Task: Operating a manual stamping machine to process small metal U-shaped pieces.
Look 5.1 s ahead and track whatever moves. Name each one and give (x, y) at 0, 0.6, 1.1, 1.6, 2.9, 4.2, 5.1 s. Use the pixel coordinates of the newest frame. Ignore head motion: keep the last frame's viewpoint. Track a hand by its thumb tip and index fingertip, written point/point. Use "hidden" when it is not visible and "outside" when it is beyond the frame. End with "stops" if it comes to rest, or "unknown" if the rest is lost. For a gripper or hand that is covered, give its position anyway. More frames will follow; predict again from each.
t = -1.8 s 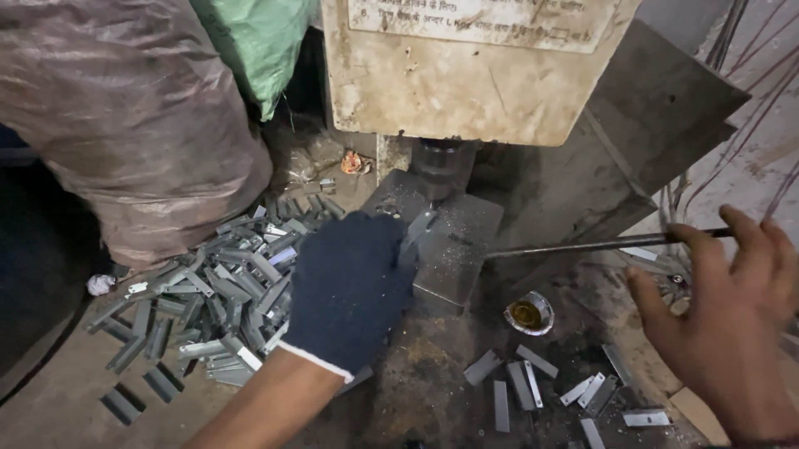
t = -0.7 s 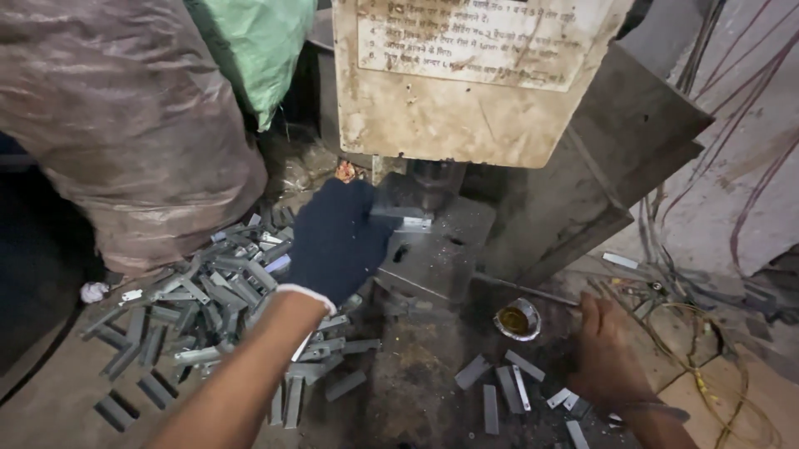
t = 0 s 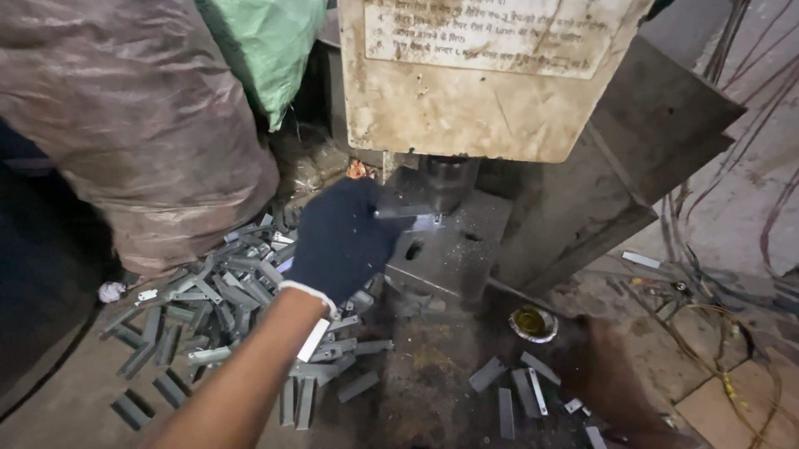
long metal lever rod: (549, 311) (614, 272) (621, 249) (621, 249) (555, 304) (618, 253) (612, 249)
small metal U-shaped piece: (407, 218) (406, 224) (393, 225) (404, 239) (415, 225) (423, 233) (418, 239)
left hand: (406, 219)/(379, 211) (407, 231)/(387, 222) (390, 235)/(383, 225) (401, 230)/(389, 226) (411, 232)/(391, 218) (408, 237)/(411, 231) (398, 276)/(400, 250)
right hand: (556, 377)/(583, 317) (633, 319)/(674, 266) (650, 309)/(696, 284) (651, 302)/(696, 276) (560, 374)/(597, 311) (591, 336)/(614, 298) (640, 316)/(669, 263)

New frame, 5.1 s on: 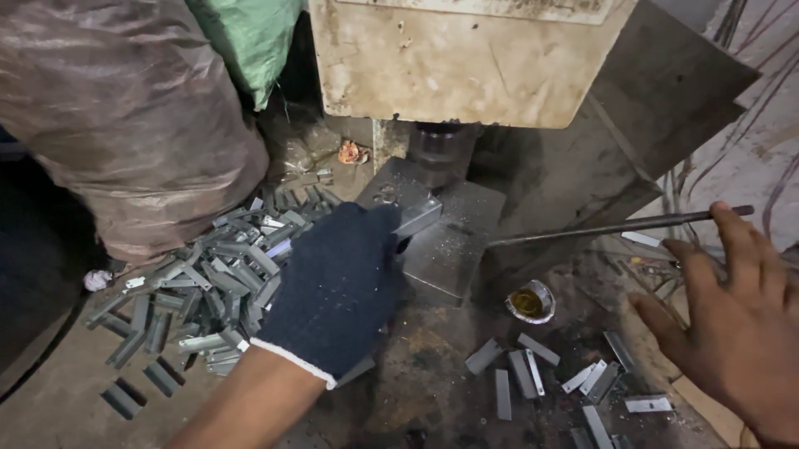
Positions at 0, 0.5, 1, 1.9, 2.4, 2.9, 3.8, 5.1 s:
long metal lever rod: (621, 227) (587, 266) (563, 279) (617, 233) stops
small metal U-shaped piece: (415, 220) (408, 197) (409, 196) (408, 195) (398, 204) hidden hidden hidden
small metal U-shaped piece: hidden hidden hidden hidden hidden hidden (453, 246) (429, 220)
left hand: (394, 259)/(395, 231) (392, 208)/(385, 188) (397, 203)/(381, 187) (390, 198)/(391, 179) (387, 216)/(364, 214) (295, 198)/(275, 191) (421, 239)/(424, 222) (434, 224)/(413, 231)
right hand: (648, 296)/(681, 240) (587, 339)/(600, 299) (575, 344)/(580, 322) (664, 288)/(682, 271) (577, 433)/(572, 428) (527, 436)/(524, 432) (553, 332)/(563, 293) (631, 282)/(689, 212)

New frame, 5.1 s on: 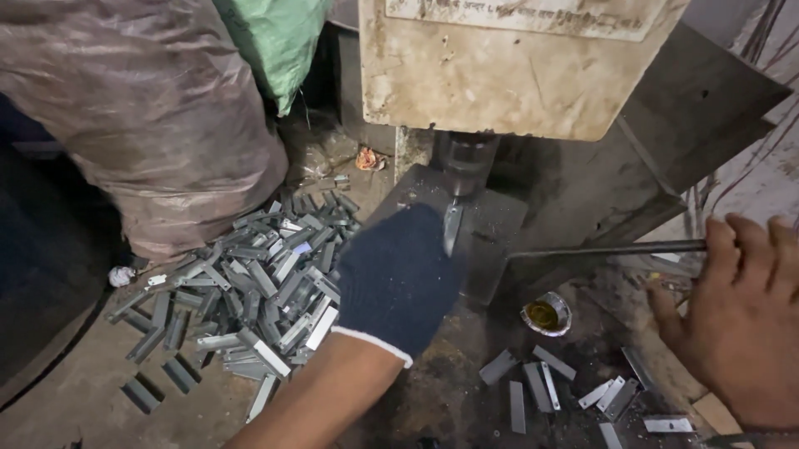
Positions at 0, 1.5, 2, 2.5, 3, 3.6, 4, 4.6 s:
long metal lever rod: (639, 248) (585, 290) (620, 262) (564, 306) (561, 304) (623, 266) (646, 245) (654, 243)
small metal U-shaped piece: (452, 229) (430, 204) (432, 213) (435, 204) (431, 200) (432, 209) (436, 217) (437, 199)
left hand: (457, 233)/(435, 240) (413, 195)/(396, 171) (429, 219)/(399, 215) (422, 198)/(398, 179) (422, 197)/(399, 171) (426, 213)/(404, 192) (437, 232)/(409, 210) (411, 200)/(413, 179)
right hand: (651, 298)/(711, 229) (601, 346)/(629, 296) (649, 298)/(690, 263) (564, 359)/(584, 313) (567, 361)/(574, 346) (661, 302)/(698, 262) (660, 271)/(702, 246) (624, 315)/(645, 281)

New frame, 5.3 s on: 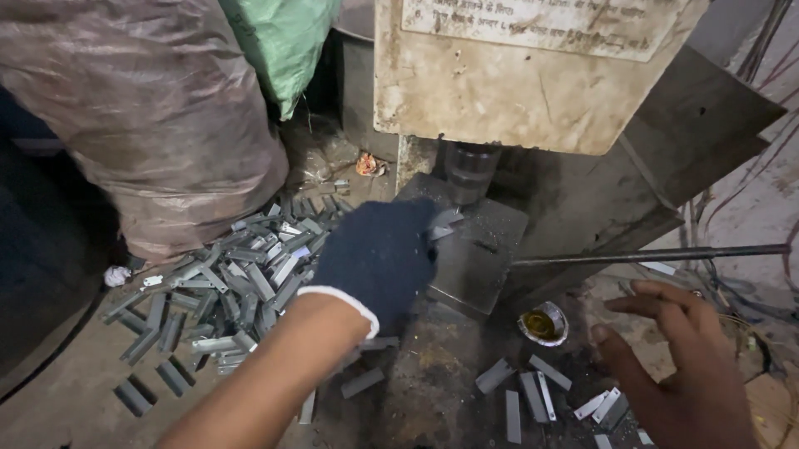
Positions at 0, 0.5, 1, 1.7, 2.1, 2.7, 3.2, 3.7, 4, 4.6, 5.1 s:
long metal lever rod: (650, 256) (646, 254) (602, 290) (565, 312) (582, 300) (560, 314) (557, 317) (592, 301) (633, 256) (643, 255) (643, 255)
small metal U-shaped piece: (439, 224) (438, 233) (437, 210) (439, 214) (450, 217) (438, 208) (437, 212) (438, 215) (428, 216) (390, 207) (421, 209)
left hand: (423, 245)/(428, 222) (432, 245)/(423, 236) (420, 215)/(433, 188) (427, 225)/(425, 209) (449, 232)/(442, 221) (427, 211)/(420, 204) (430, 216)/(429, 192) (430, 221)/(417, 213) (426, 231)/(421, 181) (398, 210)/(348, 126) (441, 235)/(402, 161)
right hand: (602, 341)/(620, 311) (654, 300)/(702, 253) (615, 347)/(662, 287) (576, 377)/(583, 359) (598, 358)/(626, 318) (570, 382)/(581, 348) (562, 384)/(582, 368) (616, 340)/(643, 313) (676, 292)/(730, 244) (662, 309)/(735, 263) (691, 284)/(772, 240)

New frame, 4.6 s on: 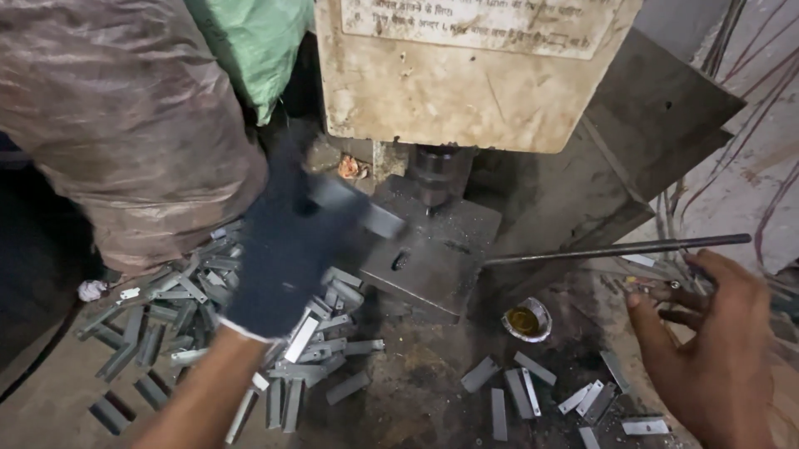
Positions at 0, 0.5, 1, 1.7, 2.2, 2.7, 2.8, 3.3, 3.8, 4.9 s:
long metal lever rod: (617, 249) (617, 249) (613, 245) (592, 279) (561, 291) (541, 306) (543, 310) (596, 274) (618, 248) (618, 248)
small metal U-shaped piece: (362, 210) (394, 210) (411, 227) (408, 221) (408, 207) (414, 218) (417, 216) (409, 217) (411, 222) (406, 235)
left hand: (369, 213)/(317, 129) (415, 237)/(375, 163) (410, 245)/(396, 180) (406, 240)/(400, 195) (413, 226)/(413, 178) (411, 230)/(395, 213) (412, 228)/(395, 212) (404, 224)/(387, 226) (405, 237)/(401, 220) (405, 242)/(387, 229)
right hand: (636, 301)/(703, 254) (663, 275)/(737, 230) (649, 287)/(713, 229) (620, 334)/(655, 274) (584, 344)/(618, 310) (562, 379)/(584, 356) (563, 376)/(582, 354) (637, 315)/(683, 271) (637, 307)/(690, 256) (612, 314)/(645, 267)

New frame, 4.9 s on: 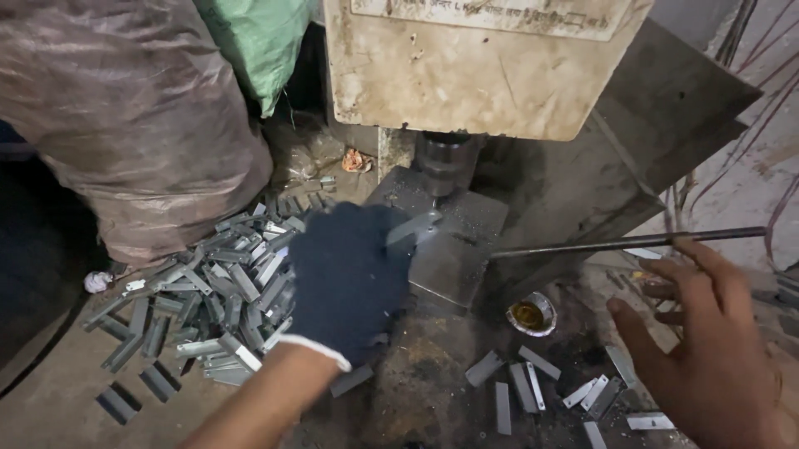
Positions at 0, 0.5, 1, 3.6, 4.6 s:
long metal lever rod: (628, 243) (604, 261) (577, 283) (626, 240) (626, 240)
small metal U-shaped piece: (413, 229) (418, 220) (416, 201) hidden hidden
left hand: (412, 236)/(394, 223) (414, 234)/(397, 219) (403, 197)/(394, 174) (201, 210)/(244, 241) (413, 240)/(411, 214)
right hand: (622, 310)/(656, 263) (630, 311)/(678, 254) (590, 344)/(635, 284) unknown

